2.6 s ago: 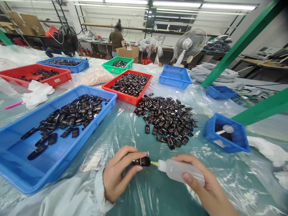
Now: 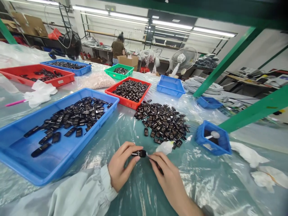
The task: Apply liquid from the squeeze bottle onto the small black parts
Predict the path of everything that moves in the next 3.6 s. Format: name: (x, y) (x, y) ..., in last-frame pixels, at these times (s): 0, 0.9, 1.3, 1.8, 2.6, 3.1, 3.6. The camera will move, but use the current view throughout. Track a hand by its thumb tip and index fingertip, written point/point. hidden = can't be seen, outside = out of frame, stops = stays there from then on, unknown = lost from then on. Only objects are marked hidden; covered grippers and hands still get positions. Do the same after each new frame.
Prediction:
small glossy black plastic part: (140, 154) (141, 157) (140, 156) (142, 157) (152, 172) hidden hidden
left hand: (137, 155)/(144, 148) (140, 159)/(147, 152) (139, 157)/(145, 150) (139, 159)/(146, 152) (139, 170)/(149, 162) (130, 137)/(132, 131) (141, 136)/(140, 137)
right hand: (155, 160)/(149, 158) (147, 148)/(143, 152) (149, 153)/(142, 156) (153, 154)/(150, 159) (159, 166)/(150, 169) (179, 150)/(179, 141) (166, 154)/(164, 144)

